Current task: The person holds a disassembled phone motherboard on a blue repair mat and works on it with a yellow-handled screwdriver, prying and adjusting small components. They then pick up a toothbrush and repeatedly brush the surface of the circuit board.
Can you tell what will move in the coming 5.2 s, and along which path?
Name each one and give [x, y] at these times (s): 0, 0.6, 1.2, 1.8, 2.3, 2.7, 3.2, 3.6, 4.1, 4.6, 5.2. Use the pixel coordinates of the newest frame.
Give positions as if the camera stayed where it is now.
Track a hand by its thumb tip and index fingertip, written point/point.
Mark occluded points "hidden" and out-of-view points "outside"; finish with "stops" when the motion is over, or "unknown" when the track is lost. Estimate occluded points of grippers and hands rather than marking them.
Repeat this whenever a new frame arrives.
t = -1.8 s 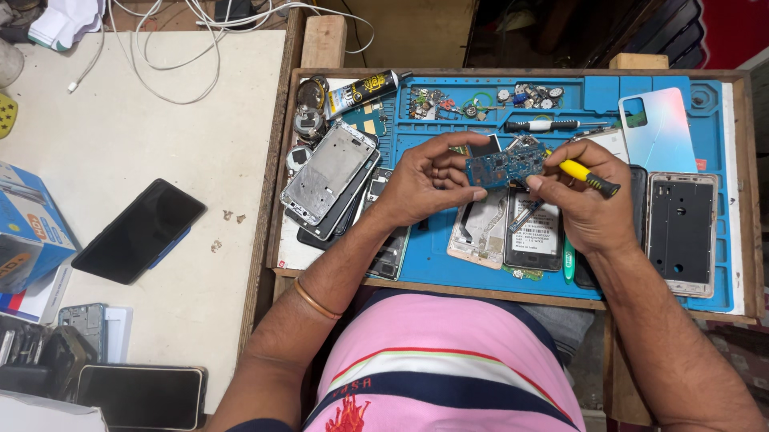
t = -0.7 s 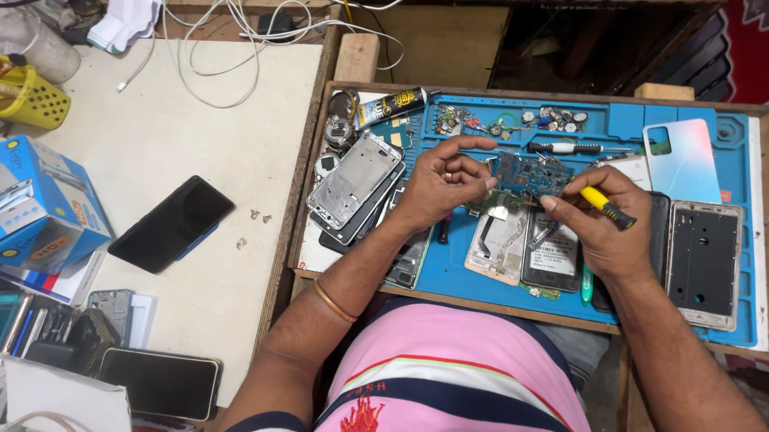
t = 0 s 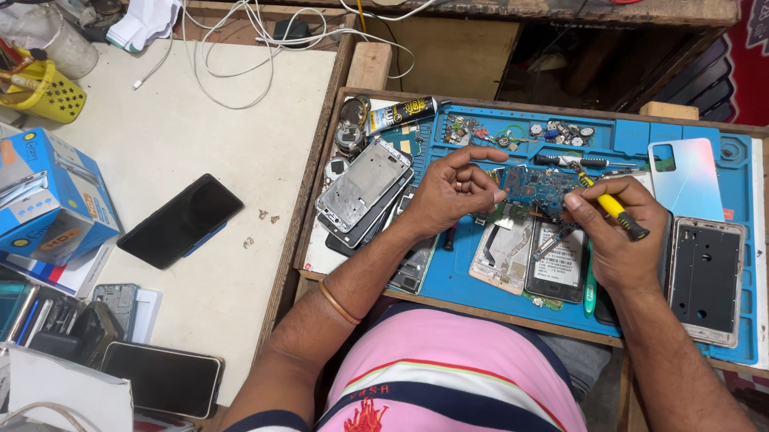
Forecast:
blue phone motherboard: [541, 188] [541, 197] [537, 202] [525, 178] [528, 191] [532, 199] [532, 190] [522, 173] [518, 169] [518, 169] [525, 168]
yellow-handled screwdriver: [606, 202] [617, 199] [618, 201] [646, 191] [577, 228] [568, 227] [553, 226] [562, 228] [585, 217] stops
left hand: [500, 197]/[505, 157] [501, 203]/[513, 167] [512, 236]/[526, 177] [508, 209]/[505, 158] [511, 218]/[512, 170] [513, 225]/[520, 185] [513, 219]/[514, 174] [506, 204]/[500, 155] [505, 201]/[496, 153] [505, 205]/[497, 157] [512, 203]/[503, 153]
right hand: [573, 201]/[585, 193] [581, 199]/[596, 197] [580, 200]/[595, 199] [624, 189]/[629, 170] [557, 221]/[557, 204] [544, 222]/[550, 205] [539, 226]/[548, 213] [545, 226]/[553, 212] [569, 213]/[578, 198] [558, 216]/[568, 203] [567, 217]/[576, 207]

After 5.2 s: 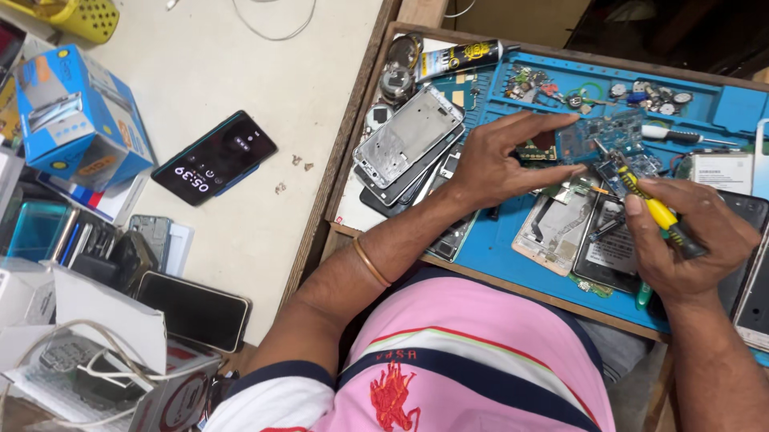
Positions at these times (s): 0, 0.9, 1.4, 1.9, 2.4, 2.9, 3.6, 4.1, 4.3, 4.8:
yellow-handled screwdriver: [652, 204] [656, 204] [647, 209] [654, 207] [642, 210] [656, 206] [636, 210] [653, 204] [657, 204] [665, 208]
right hand: [636, 199]/[649, 189] [645, 197]/[655, 187] [632, 202]/[642, 194] [640, 198]/[649, 189] [627, 201]/[636, 193] [643, 196]/[653, 187] [624, 203]/[632, 196] [638, 198]/[649, 193] [640, 197]/[651, 190] [656, 199]/[653, 193]

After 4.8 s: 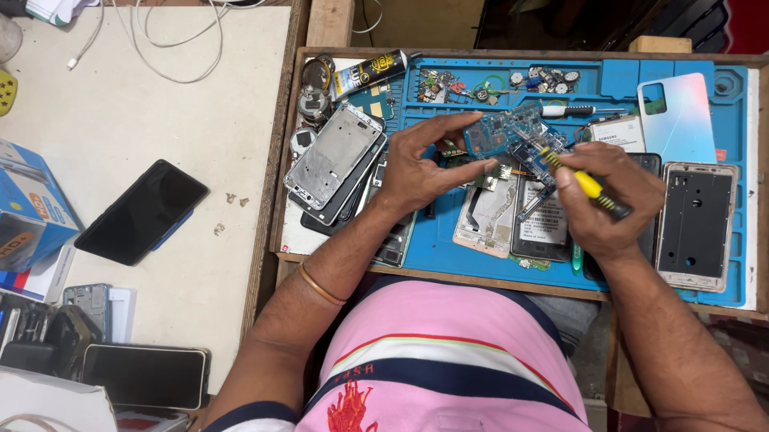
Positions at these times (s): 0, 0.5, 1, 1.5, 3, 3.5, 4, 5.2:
blue phone motherboard: [502, 132] [516, 169] [512, 173] [510, 176] [499, 164] [501, 165] [498, 163] [496, 161]
yellow-handled screwdriver: [576, 175] [601, 148] [571, 166] [569, 167] [578, 186] [567, 191] [580, 182] [578, 182]
left hand: [489, 168]/[480, 117] [484, 198]/[492, 146] [482, 202]/[491, 150] [482, 205]/[490, 153] [492, 198]/[490, 144] [493, 198]/[492, 146] [492, 195]/[489, 142] [490, 195]/[487, 141]
right hand: [566, 169]/[563, 164] [579, 150]/[582, 137] [529, 213]/[553, 157] [528, 219]/[551, 161] [570, 194]/[560, 170] [554, 190]/[547, 179] [569, 177]/[561, 170] [574, 179]/[564, 175]

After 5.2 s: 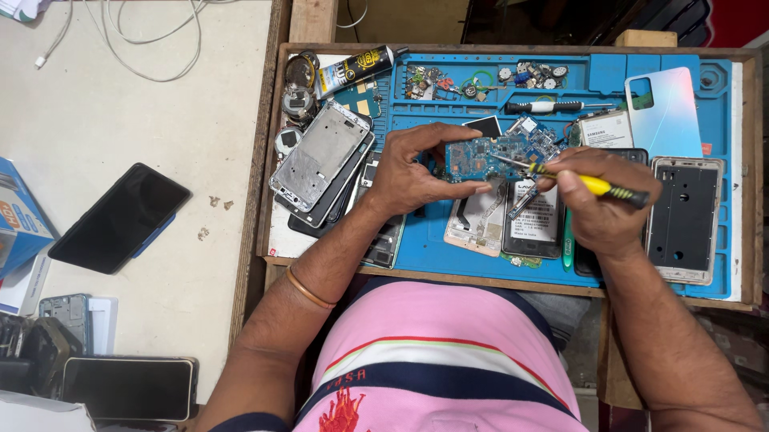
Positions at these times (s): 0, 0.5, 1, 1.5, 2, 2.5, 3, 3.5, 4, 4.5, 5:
blue phone motherboard: [487, 157] [486, 159] [468, 133] [450, 114] [460, 124] [477, 127] [479, 130] [481, 130] [483, 131] stops
yellow-handled screwdriver: [570, 178] [598, 169] [595, 179] [483, 202] [449, 224] stops
green and white toothbrush: [568, 228] [568, 228] [568, 228] [568, 228] [568, 228] [568, 228] [568, 228] [559, 219] [557, 212] [566, 223] [533, 187]
left hand: [481, 192]/[478, 137] [480, 193]/[478, 139] [470, 164]/[458, 115] [456, 142]/[436, 95] [465, 155]/[447, 107] [481, 162]/[466, 107] [482, 166]/[470, 112] [483, 166]/[471, 111] [486, 167]/[473, 112] stops
right hand: [566, 175]/[556, 170] [594, 159]/[577, 161] [596, 158]/[583, 168] [514, 193]/[500, 177] [567, 151]/[585, 138] [567, 152]/[585, 131] [573, 145]/[576, 144] [566, 157]/[600, 150] [570, 146]/[580, 150] [561, 161]/[567, 126] [573, 137]/[585, 130]

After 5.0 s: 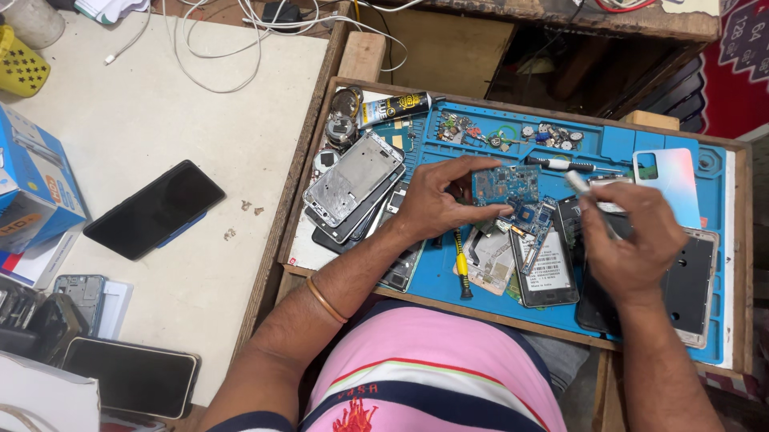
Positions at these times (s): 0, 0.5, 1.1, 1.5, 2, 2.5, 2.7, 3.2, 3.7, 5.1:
blue phone motherboard: [506, 185] [510, 198] [496, 171] [498, 176] [492, 168] [506, 192] [508, 202] [508, 224] [511, 247] [500, 177]
green and white toothbrush: [604, 222] [559, 226] [547, 208] [556, 188] [545, 196] [581, 202] [589, 202] [592, 231] [551, 236] [557, 205]
left hand: [502, 217]/[500, 166] [503, 228]/[504, 179] [498, 200]/[488, 154] [498, 206]/[490, 157] [496, 198]/[484, 151] [500, 223]/[501, 175] [497, 228]/[502, 181] [494, 250]/[510, 207] [492, 272]/[514, 231] [499, 209]/[494, 159]
right hand: [584, 197]/[596, 192] [554, 216]/[562, 202] [542, 218]/[547, 190] [560, 206]/[559, 180] [546, 217]/[546, 192] [591, 218]/[595, 200] [601, 219]/[606, 206] [611, 232]/[620, 230] [571, 242]/[581, 232] [569, 209]/[578, 212]

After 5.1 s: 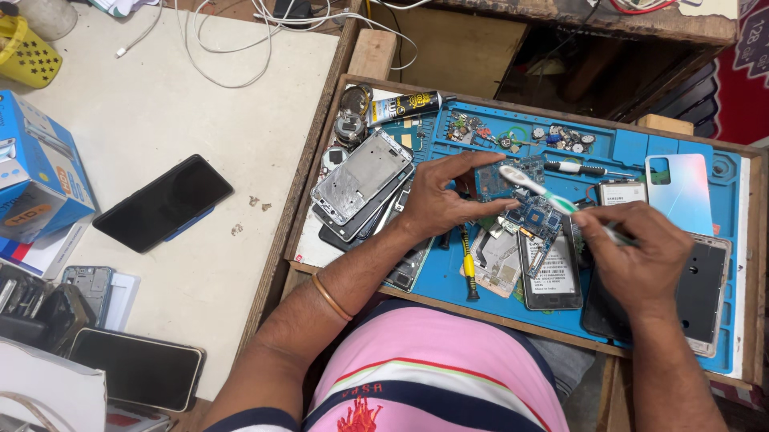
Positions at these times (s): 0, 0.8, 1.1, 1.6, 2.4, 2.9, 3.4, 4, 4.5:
green and white toothbrush: [567, 208] [561, 203] [594, 203] [560, 214] [575, 205] [552, 212] [547, 219] [559, 203] [601, 205]
left hand: [508, 210]/[504, 159] [506, 209]/[501, 159] [509, 214]/[507, 163] [508, 212]/[505, 162] [508, 211]/[505, 162] [510, 215]/[509, 165] [509, 214]/[508, 164] [509, 212]/[504, 162] [509, 220]/[511, 174]
right hand: [578, 212]/[588, 214] [576, 215]/[583, 208] [605, 209]/[615, 211] [577, 226]/[586, 225] [590, 213]/[599, 213] [572, 225]/[580, 222] [561, 230]/[571, 232] [571, 219]/[579, 215] [622, 210]/[630, 219]

